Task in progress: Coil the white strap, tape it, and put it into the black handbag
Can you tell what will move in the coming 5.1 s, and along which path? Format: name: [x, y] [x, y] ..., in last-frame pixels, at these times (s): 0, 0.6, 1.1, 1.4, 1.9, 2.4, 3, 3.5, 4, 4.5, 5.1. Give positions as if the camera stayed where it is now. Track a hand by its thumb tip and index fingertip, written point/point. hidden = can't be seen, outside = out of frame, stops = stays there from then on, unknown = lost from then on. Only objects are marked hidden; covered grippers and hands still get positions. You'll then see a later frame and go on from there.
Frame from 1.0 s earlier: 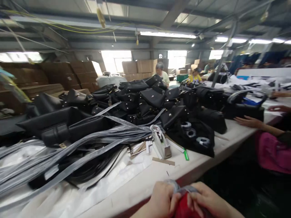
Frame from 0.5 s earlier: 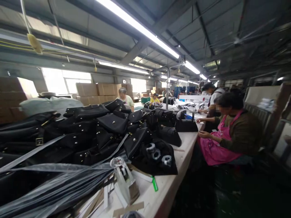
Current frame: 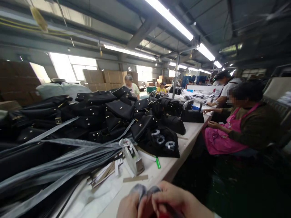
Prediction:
white translucent-wrapped strap: [145, 193] [138, 176] [146, 199] [139, 189] [142, 209] [133, 192] [132, 202] outside outside outside outside
right hand: [149, 202]/[151, 211] [144, 170]/[141, 188] [145, 197]/[148, 193] [137, 200]/[136, 191] [143, 212]/[141, 207] [133, 195]/[133, 188] [132, 206]/[131, 203] outside [140, 180]/[139, 178] [140, 184]/[140, 186] [137, 183]/[138, 183]

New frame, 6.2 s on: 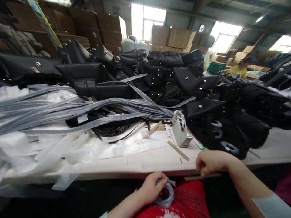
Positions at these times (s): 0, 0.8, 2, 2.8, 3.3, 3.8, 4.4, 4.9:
white translucent-wrapped strap: [165, 193] [164, 193] [167, 192] [170, 193] [170, 196] [174, 201] stops
brown cardboard strip: [202, 176] hidden [181, 150] stops
small white paper strip: hidden [155, 125] [170, 156] [172, 192] [171, 185] [178, 184] [178, 189] [177, 186]
left hand: [167, 180]/[167, 183] [166, 180]/[167, 183] [171, 180]/[171, 183] [172, 176]/[174, 182] [173, 180]/[173, 186] [180, 195]/[175, 195] [175, 190]/[173, 194] [176, 187]/[174, 190]
right hand: [192, 164]/[192, 164] [162, 128]/[160, 126] [173, 156]/[168, 153] [184, 201]/[173, 197] [176, 186]/[175, 188] [181, 174]/[178, 183] [176, 183]/[177, 190] [178, 186]/[178, 191]

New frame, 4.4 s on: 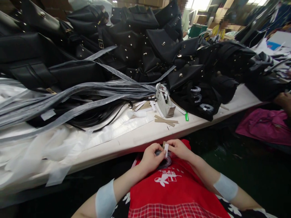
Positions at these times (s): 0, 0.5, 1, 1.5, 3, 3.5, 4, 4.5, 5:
white translucent-wrapped strap: [164, 159] [163, 158] [162, 154] [158, 135] hidden [176, 123] [165, 123] [167, 119] [186, 117]
small white paper strip: [166, 150] [165, 148] [165, 152] [163, 135] hidden [158, 129] [160, 126] [157, 124] [162, 120]
left hand: [164, 151]/[163, 155] [164, 149]/[162, 152] [167, 156]/[163, 149] [163, 132]/[162, 132] unknown
right hand: [164, 146]/[166, 151] [165, 148]/[166, 152] [166, 149]/[163, 150] [169, 141]/[160, 131] [173, 110]/[174, 112] [173, 114]/[176, 118] [163, 127]/[165, 132] [159, 129]/[157, 132] [162, 129]/[160, 128]

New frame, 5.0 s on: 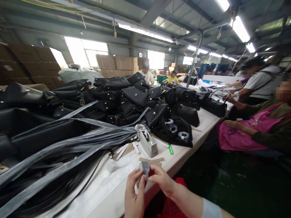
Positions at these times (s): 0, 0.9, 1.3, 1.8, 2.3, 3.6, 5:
white translucent-wrapped strap: [144, 172] [181, 127] stops
open black handbag: [176, 130] [174, 131] [177, 131] [181, 132] [176, 135] [180, 120] [183, 136]
left hand: [143, 179]/[143, 174] [139, 181]/[138, 179] [142, 182]/[141, 182] [144, 182]/[143, 184] [147, 185]/[146, 186] [162, 113]/[162, 113] [155, 140]/[156, 133]
right hand: [144, 178]/[143, 178] [184, 144]/[184, 141] [193, 130]/[192, 129] [211, 137]/[210, 134] [186, 140]/[184, 141] unknown

